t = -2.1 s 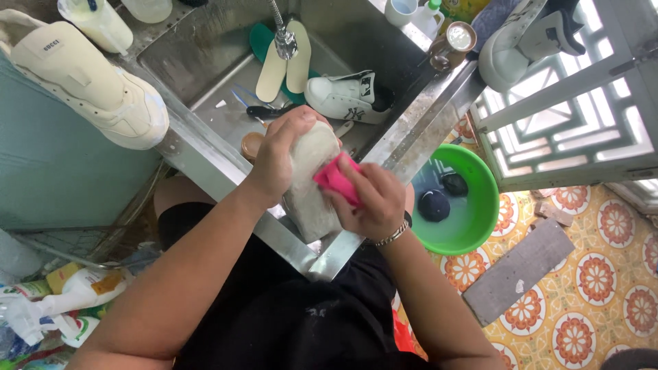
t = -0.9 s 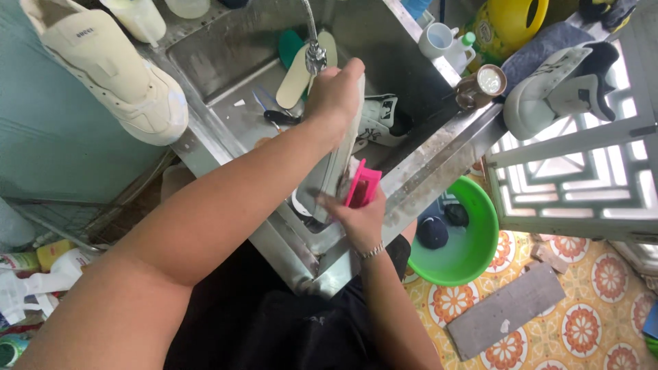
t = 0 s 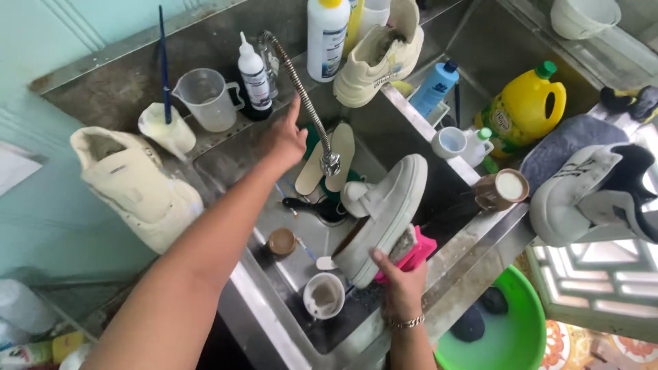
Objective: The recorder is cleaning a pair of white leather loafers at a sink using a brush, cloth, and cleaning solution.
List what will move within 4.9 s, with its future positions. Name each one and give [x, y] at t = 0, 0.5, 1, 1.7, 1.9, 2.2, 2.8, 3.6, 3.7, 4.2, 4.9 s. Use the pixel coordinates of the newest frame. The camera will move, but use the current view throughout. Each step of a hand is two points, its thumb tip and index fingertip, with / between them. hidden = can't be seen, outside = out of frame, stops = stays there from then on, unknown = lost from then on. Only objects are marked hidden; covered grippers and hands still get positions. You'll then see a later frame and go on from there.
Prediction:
white leather loafer: [382, 218] [392, 216] [400, 214] [374, 219] [344, 236] [339, 216] [347, 201] [311, 177] [306, 192] [352, 213] [378, 204]
pink scrub brush: [409, 253] [413, 250] [421, 249] [397, 243] [361, 253] [341, 247] [391, 231] [392, 228] [385, 229] [390, 234] [414, 228]
left hand: [305, 134]/[294, 92] [314, 148]/[311, 154] [342, 157]/[338, 179] [330, 195]/[332, 200] [331, 189]/[347, 206] [322, 181]/[345, 193] [329, 152]/[344, 159] [282, 132]/[303, 134] [275, 147]/[297, 151] [303, 135]/[324, 152] [278, 117]/[277, 88]
right hand: [376, 253]/[395, 229] [379, 244]/[403, 225] [387, 239]/[408, 225] [368, 243]/[387, 230] [340, 266]/[360, 245] [329, 262]/[351, 244] [365, 231]/[385, 231] [366, 227]/[386, 225] [362, 230]/[382, 227] [358, 251]/[366, 217] [396, 230]/[389, 208]

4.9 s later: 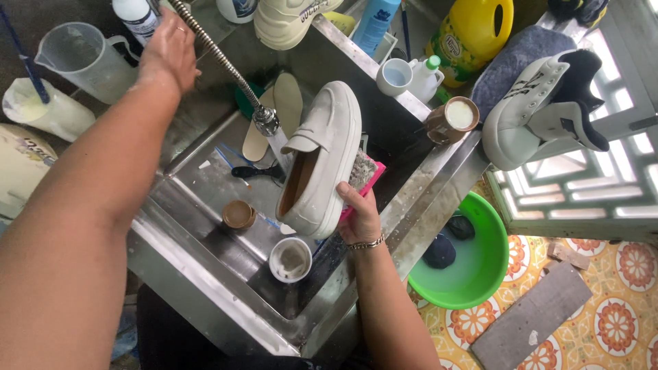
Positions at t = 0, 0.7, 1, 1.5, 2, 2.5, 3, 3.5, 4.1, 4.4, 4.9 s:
white leather loafer: [322, 159] [312, 169] [243, 234] outside [265, 340] [275, 346] outside outside [301, 359] [298, 315] [309, 325]
pink scrub brush: [364, 180] [353, 196] [283, 287] [314, 349] outside [340, 337] outside outside [473, 179] [480, 118] [517, 160]
left hand: [197, 73]/[186, 35] [248, 134]/[234, 132] [224, 187]/[227, 144] [189, 337]/[225, 307] [252, 258]/[303, 278] [282, 279]/[319, 266] outside/[342, 348] outside/[356, 349] outside/[290, 337] [292, 360]/[276, 297] [297, 346]/[301, 269]
right hand: [343, 186]/[336, 162] [320, 212]/[331, 172] [261, 295]/[278, 269] outside/[333, 312] outside [315, 346]/[329, 335] outside outside [451, 194]/[481, 176] [468, 131]/[494, 118] [512, 160]/[525, 148]

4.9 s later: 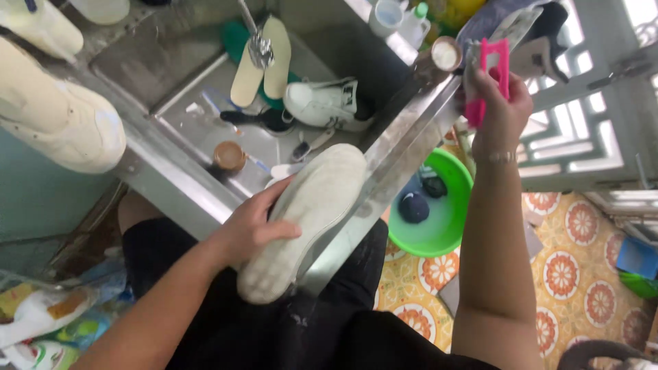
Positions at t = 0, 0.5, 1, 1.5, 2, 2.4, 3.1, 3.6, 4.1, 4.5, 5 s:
white leather loafer: [305, 218] [292, 225] [281, 246] [289, 238] [279, 249] [282, 250] [282, 256] [285, 254] [290, 255] [285, 259] [283, 260]
pink scrub brush: [486, 78] [350, 204] [344, 228] [293, 254] [312, 225] [311, 240] [312, 213] [322, 196] [331, 188] [302, 231] [304, 222]
left hand: [296, 232]/[297, 173] [286, 259]/[283, 186] [262, 279]/[280, 214] [262, 281]/[288, 220] [262, 278]/[285, 218] [266, 282]/[288, 225] [271, 283]/[288, 228] [271, 284]/[287, 227] [271, 285]/[283, 225] [274, 286]/[282, 239] [274, 291]/[279, 227]
right hand: [483, 76]/[494, 69] [335, 214]/[357, 184] [334, 240]/[347, 210] [284, 275]/[291, 237] [301, 240]/[312, 226] [300, 254]/[307, 238] [301, 232]/[307, 212] [314, 216]/[324, 204] [321, 204]/[332, 189] [297, 254]/[311, 233] [303, 243]/[307, 223]

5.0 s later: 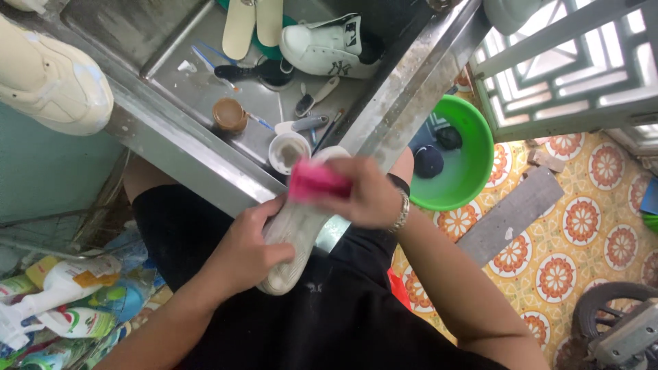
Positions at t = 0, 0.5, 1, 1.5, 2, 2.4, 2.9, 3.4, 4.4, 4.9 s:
white leather loafer: [298, 221] [298, 217] [305, 214] [300, 216] [290, 205] [295, 202] [305, 188] [305, 189] [294, 187] [332, 178]
pink scrub brush: [318, 182] [329, 153] [348, 139] [338, 157] [302, 207] [333, 175] [262, 253] [270, 230] [331, 179] [377, 145]
left hand: [291, 251]/[293, 188] [288, 245]/[293, 188] [287, 244]/[296, 187] [286, 244]/[296, 190] [271, 236]/[290, 194] [243, 197]/[267, 192] [247, 188]/[272, 187] [242, 186]/[270, 190] [292, 218]/[311, 155] [295, 195]/[320, 160]
right hand: [318, 203]/[322, 182] [319, 174]/[329, 160] [336, 152]/[351, 146] [326, 175]/[329, 158] [294, 232]/[300, 205] [318, 188]/[335, 166] [259, 283]/[249, 241] [272, 254]/[274, 231] [310, 198]/[337, 168] [354, 159]/[373, 149]

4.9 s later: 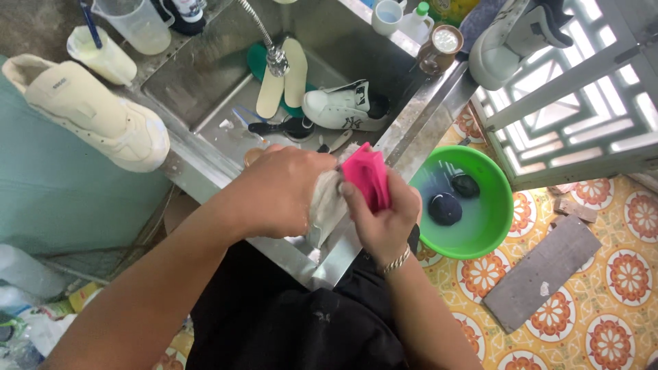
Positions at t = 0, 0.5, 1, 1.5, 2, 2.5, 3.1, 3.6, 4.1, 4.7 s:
white leather loafer: [327, 200] [321, 199] [325, 195] [319, 208] [326, 207] [323, 201] [317, 199] [322, 193] [313, 192] [310, 191]
pink scrub brush: [365, 177] [348, 196] [333, 220] [350, 202] [360, 200] [334, 233] [339, 219] [326, 231] [342, 198] [332, 210]
left hand: [298, 214]/[318, 187] [317, 224]/[330, 185] [322, 227]/[335, 186] [305, 219]/[328, 188] [314, 226]/[336, 189] [327, 228]/[329, 192] [310, 221]/[326, 189] [306, 215]/[325, 183] [311, 221]/[320, 180] [305, 221]/[324, 176]
right hand: [347, 188]/[362, 181] [334, 208]/[350, 197] [315, 233]/[341, 198] [329, 213]/[353, 201] [339, 210]/[356, 195] [313, 246]/[327, 228] [323, 228]/[336, 215] [306, 244]/[323, 218] [325, 206]/[340, 198] [319, 220]/[329, 209]

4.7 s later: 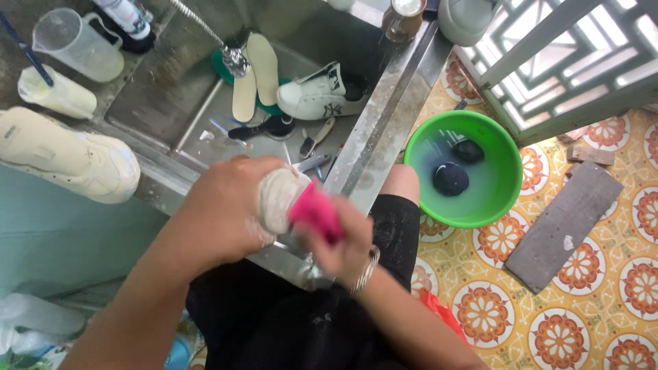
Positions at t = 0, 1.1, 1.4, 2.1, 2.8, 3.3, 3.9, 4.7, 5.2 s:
white leather loafer: [280, 200] [287, 202] [293, 198] [299, 207] [291, 211] [296, 206] [294, 212] [284, 214] [286, 213]
pink scrub brush: [315, 213] [312, 218] [314, 223] [315, 239] [325, 218] [307, 241] [304, 255] [322, 210] [304, 247]
left hand: [280, 233]/[293, 181] [280, 229]/[293, 188] [282, 228]/[290, 194] [306, 238]/[303, 194] [293, 241]/[297, 193] [285, 238]/[298, 192] [280, 245]/[295, 193] [295, 241]/[297, 195] [273, 241]/[279, 198]
right hand: [302, 226]/[311, 212] [302, 235]/[306, 219] [299, 242]/[310, 218] [298, 257]/[313, 219] [308, 235]/[322, 216] [294, 255]/[306, 231] [292, 275]/[297, 247] [305, 230]/[315, 211] [287, 269]/[295, 241]

